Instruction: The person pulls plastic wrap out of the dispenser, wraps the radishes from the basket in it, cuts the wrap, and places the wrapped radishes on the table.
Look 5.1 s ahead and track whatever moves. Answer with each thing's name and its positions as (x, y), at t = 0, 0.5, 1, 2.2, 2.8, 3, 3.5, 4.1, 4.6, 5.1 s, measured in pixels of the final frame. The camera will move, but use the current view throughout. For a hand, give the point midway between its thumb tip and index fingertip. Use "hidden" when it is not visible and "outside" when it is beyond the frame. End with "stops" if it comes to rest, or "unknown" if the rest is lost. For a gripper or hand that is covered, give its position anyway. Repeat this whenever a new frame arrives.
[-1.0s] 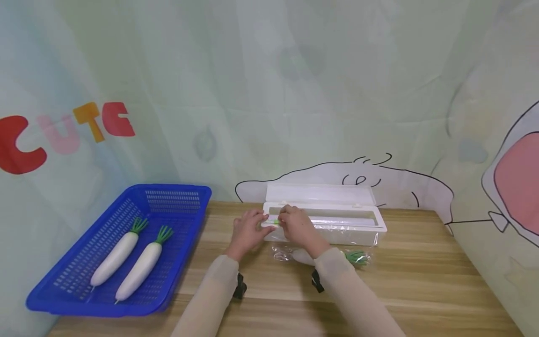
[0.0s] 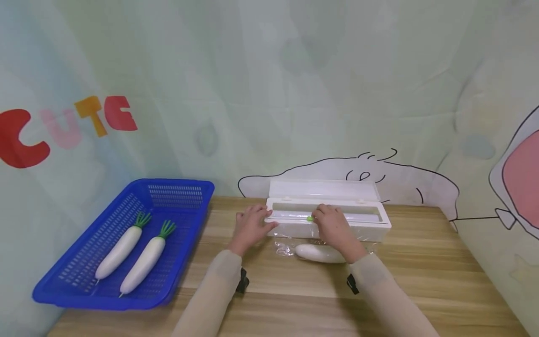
green slide cutter: (311, 219) (363, 221) (385, 222) stops
clear plastic wrap sheet: (318, 243) (318, 243) (318, 243) (331, 246) (335, 252) (335, 256) (334, 264) (330, 267) (331, 264) (331, 261)
left hand: (265, 216) (266, 216) (265, 215) (266, 221) (264, 226) (264, 231) (264, 243) (263, 256) (267, 255) (263, 247)
right hand: (303, 219) (355, 220) (377, 221) (370, 224) (371, 233) (372, 239) (375, 255) (370, 264) (362, 261) (368, 258)

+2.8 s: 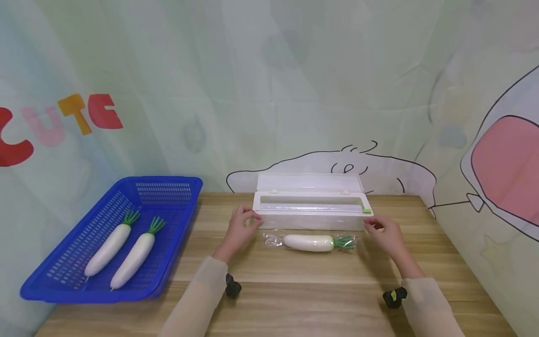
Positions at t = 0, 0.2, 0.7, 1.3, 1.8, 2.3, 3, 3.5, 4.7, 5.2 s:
white radish with green leaves: (314, 242) (314, 242) (314, 242) (314, 242) (314, 244) (314, 242) (315, 242) (314, 244) (315, 243) (320, 252)
clear plastic wrap sheet: (312, 235) (312, 238) (312, 244) (309, 247) (311, 246) (311, 243) (315, 244) (316, 244) (317, 244) (324, 256)
left hand: (253, 219) (253, 224) (253, 236) (252, 248) (256, 247) (252, 240) (267, 238) (269, 239) (268, 241) (273, 262)
right hand: (354, 222) (356, 228) (358, 242) (353, 252) (347, 249) (352, 246) (344, 243) (346, 245) (346, 242) (353, 239)

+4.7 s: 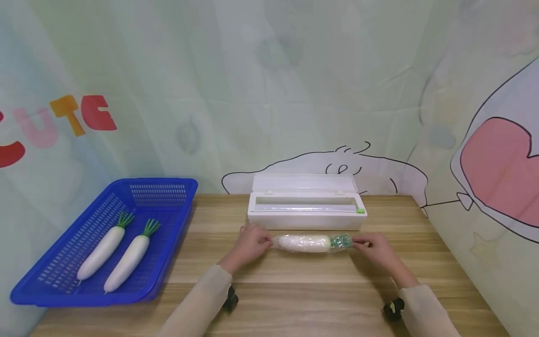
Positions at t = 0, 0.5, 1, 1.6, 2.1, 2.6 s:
white radish with green leaves: (310, 243) (315, 252) (323, 269) (318, 278) (322, 273) (342, 239)
clear plastic wrap sheet: (312, 243) (317, 252) (323, 270) (318, 278) (323, 273) (343, 239)
left hand: (264, 242) (269, 262) (282, 300) (279, 304) (274, 287) (298, 239)
right hand: (340, 241) (347, 238) (343, 235) (336, 241) (343, 238) (374, 226)

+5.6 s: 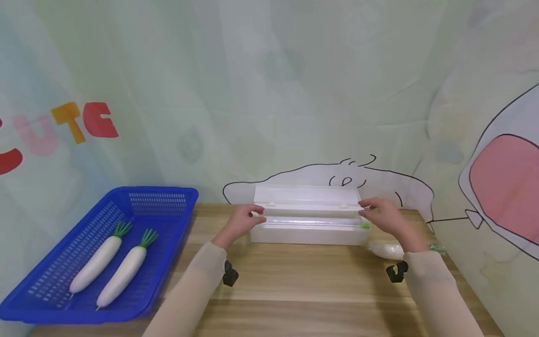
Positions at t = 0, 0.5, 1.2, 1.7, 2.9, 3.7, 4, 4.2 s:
left hand: (256, 213) (261, 220) (256, 211) (256, 208) (252, 204) stops
right hand: (347, 207) (337, 225) (336, 217) (334, 217) (338, 211) (340, 209) stops

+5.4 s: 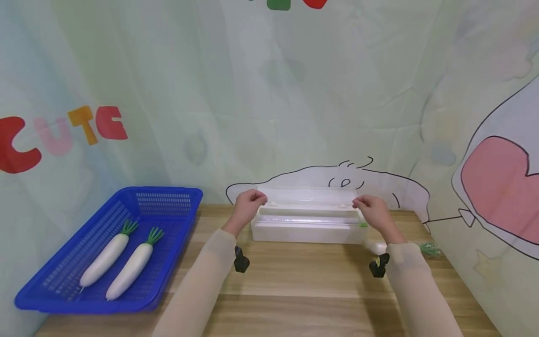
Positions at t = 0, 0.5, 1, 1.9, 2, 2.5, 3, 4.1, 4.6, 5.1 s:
clear plastic wrap sheet: (310, 209) (309, 207) (310, 206) (310, 202) (311, 203) (311, 200) (311, 197) (312, 194) stops
left hand: (257, 197) (257, 195) (256, 192) (255, 185) (256, 184) (255, 180) (255, 175) (254, 167) (253, 164) (253, 161)
right hand: (342, 201) (343, 199) (345, 197) (346, 190) (346, 189) (348, 184) (350, 181) (352, 173) (354, 169) (356, 168)

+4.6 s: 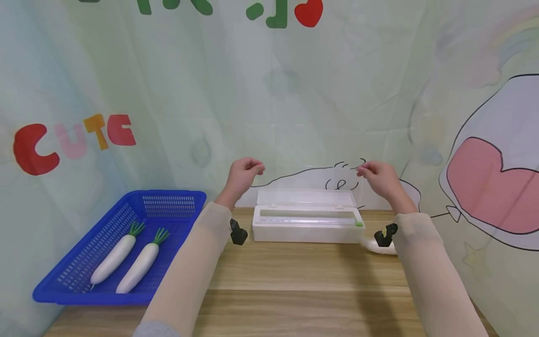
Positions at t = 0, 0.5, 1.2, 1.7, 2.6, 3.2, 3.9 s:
clear plastic wrap sheet: (309, 191) (309, 190) (311, 197) (313, 219) (309, 260) (309, 264) (309, 265)
left hand: (254, 166) (254, 163) (251, 176) (247, 219) (244, 289) (246, 301) (249, 302)
right hand: (347, 170) (349, 168) (355, 180) (364, 221) (357, 290) (349, 302) (346, 304)

